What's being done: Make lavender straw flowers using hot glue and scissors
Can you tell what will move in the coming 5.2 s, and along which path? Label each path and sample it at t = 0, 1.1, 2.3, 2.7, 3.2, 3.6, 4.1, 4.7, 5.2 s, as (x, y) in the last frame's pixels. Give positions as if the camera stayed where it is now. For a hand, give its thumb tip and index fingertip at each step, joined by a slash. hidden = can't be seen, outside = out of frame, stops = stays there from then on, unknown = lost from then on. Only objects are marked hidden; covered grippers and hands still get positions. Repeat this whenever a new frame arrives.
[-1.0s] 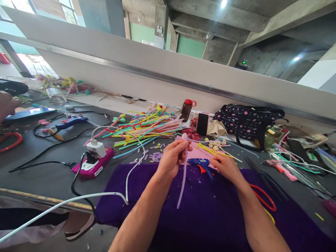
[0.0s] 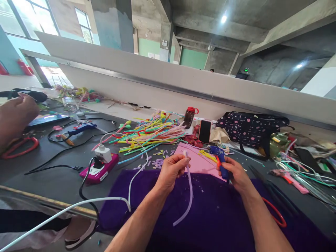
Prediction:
lavender straw flower stem: (191, 190) (191, 190) (192, 191) (192, 190) (192, 191) (192, 191) (180, 186) (177, 184) (175, 187)
blue hot glue gun: (219, 156) (220, 160) (219, 162) (217, 162) (217, 162) (217, 162) (217, 158) (206, 181) (204, 181)
left hand: (189, 158)/(189, 164) (191, 159)/(191, 164) (191, 160)/(192, 164) (190, 159)/(191, 163) (191, 159)/(191, 165) (191, 159)/(191, 164) (181, 153)/(183, 154) (177, 151)/(180, 152) (178, 151)/(179, 152)
right hand: (221, 164)/(219, 162) (221, 174)/(215, 171) (218, 174)/(216, 178) (218, 176)/(215, 180) (217, 176)/(214, 180) (218, 176)/(215, 179) (219, 167)/(216, 168) (211, 187)/(211, 180) (187, 151)/(186, 151)

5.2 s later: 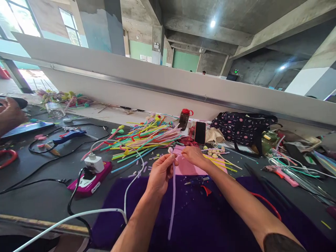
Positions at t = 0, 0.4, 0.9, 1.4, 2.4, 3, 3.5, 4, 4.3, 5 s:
lavender straw flower stem: (174, 193) (174, 192) (183, 205) (192, 211) (190, 211) (191, 212) (188, 210) (186, 210) (181, 211) (178, 209)
short lavender petal piece: hidden hidden (199, 171) (199, 174) (200, 175) (202, 177) (202, 174) (199, 176) (207, 172) (206, 177)
left hand: (175, 156)/(176, 157) (175, 156)/(177, 158) (189, 166)/(191, 169) (198, 172)/(198, 178) (199, 176)/(197, 182) (201, 176)/(198, 182) (198, 175)/(196, 181) (198, 177)/(196, 182) (200, 179)/(201, 184) (202, 183)/(204, 192)
right hand: (183, 154)/(183, 154) (178, 153)/(178, 150) (201, 170)/(201, 173) (203, 175)/(201, 176) (202, 176)/(201, 179) (204, 177)/(204, 180) (204, 174)/(202, 173) (203, 178)/(201, 179) (210, 172)/(208, 174) (209, 176)/(208, 178)

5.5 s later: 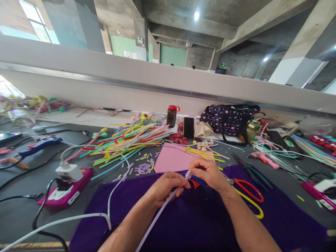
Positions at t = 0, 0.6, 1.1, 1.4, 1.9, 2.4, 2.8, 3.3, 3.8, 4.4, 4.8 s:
lavender straw flower stem: (162, 209) (161, 210) (160, 211) (159, 210) (158, 213) (158, 213) (159, 212) (169, 207) (173, 204) stops
left hand: (187, 181)/(189, 188) (187, 183)/(189, 190) (187, 184)/(190, 191) (187, 183)/(189, 191) (188, 185)/(190, 194) (188, 185)/(190, 194) (189, 185)/(191, 194) (183, 180)/(179, 182) (186, 176)/(182, 179) stops
right hand: (192, 171)/(191, 174) (191, 174)/(191, 178) (192, 176)/(191, 179) (195, 169)/(189, 172) (193, 176)/(185, 178) (192, 177)/(185, 182) (195, 175)/(185, 174) (196, 167)/(190, 164) (191, 172)/(189, 172) (188, 174)/(189, 176) (188, 173)/(189, 176)

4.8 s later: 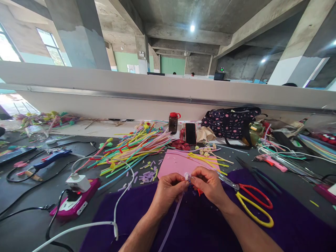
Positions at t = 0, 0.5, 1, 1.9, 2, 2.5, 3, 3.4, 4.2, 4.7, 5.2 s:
lavender straw flower stem: (176, 211) (176, 209) (173, 208) (169, 214) (170, 214) (170, 215) (169, 215) (172, 213) (185, 210) (186, 211) (184, 214)
left hand: (189, 182)/(186, 186) (183, 177)/(182, 184) (182, 176)/(186, 184) (188, 187)/(189, 200) (188, 188)/(189, 200) (188, 188)/(189, 200) (188, 187)/(189, 201) (183, 183)/(185, 187) (184, 179)/(180, 184) (183, 178)/(181, 184) (186, 181)/(183, 187)
right hand: (190, 179)/(192, 183) (189, 180)/(188, 180) (189, 178)/(190, 180) (193, 194)/(185, 180) (194, 194)/(185, 181) (192, 194)/(186, 185) (190, 196)/(185, 184) (192, 178)/(190, 173) (181, 189)/(184, 193) (182, 188)/(185, 193) (192, 177)/(192, 180)

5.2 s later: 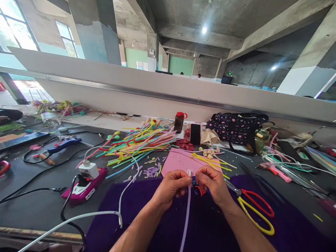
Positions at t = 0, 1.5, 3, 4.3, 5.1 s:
lavender straw flower stem: (188, 209) (184, 209) (176, 210) (173, 208) (176, 216)
left hand: (191, 178)/(188, 184) (193, 180)/(190, 186) (184, 170)/(182, 176) (182, 168)/(179, 173) (193, 180)/(190, 184)
right hand: (197, 175)/(197, 179) (202, 171)/(199, 175) (203, 170)/(200, 170) (201, 169)/(200, 170) (200, 173)/(199, 176)

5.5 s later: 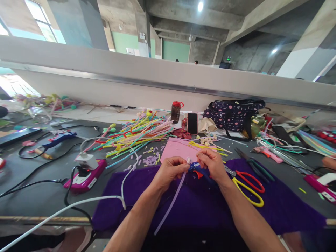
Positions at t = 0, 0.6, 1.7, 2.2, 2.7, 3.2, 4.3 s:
lavender straw flower stem: (175, 196) (175, 198) (175, 196) (176, 195) (181, 191) (181, 197) (184, 199)
right hand: (199, 155)/(198, 158) (198, 159)/(197, 162) (197, 162)/(196, 165) (200, 158)/(199, 160) (203, 157)/(200, 159) (195, 162)/(190, 163) (196, 162)/(193, 161)

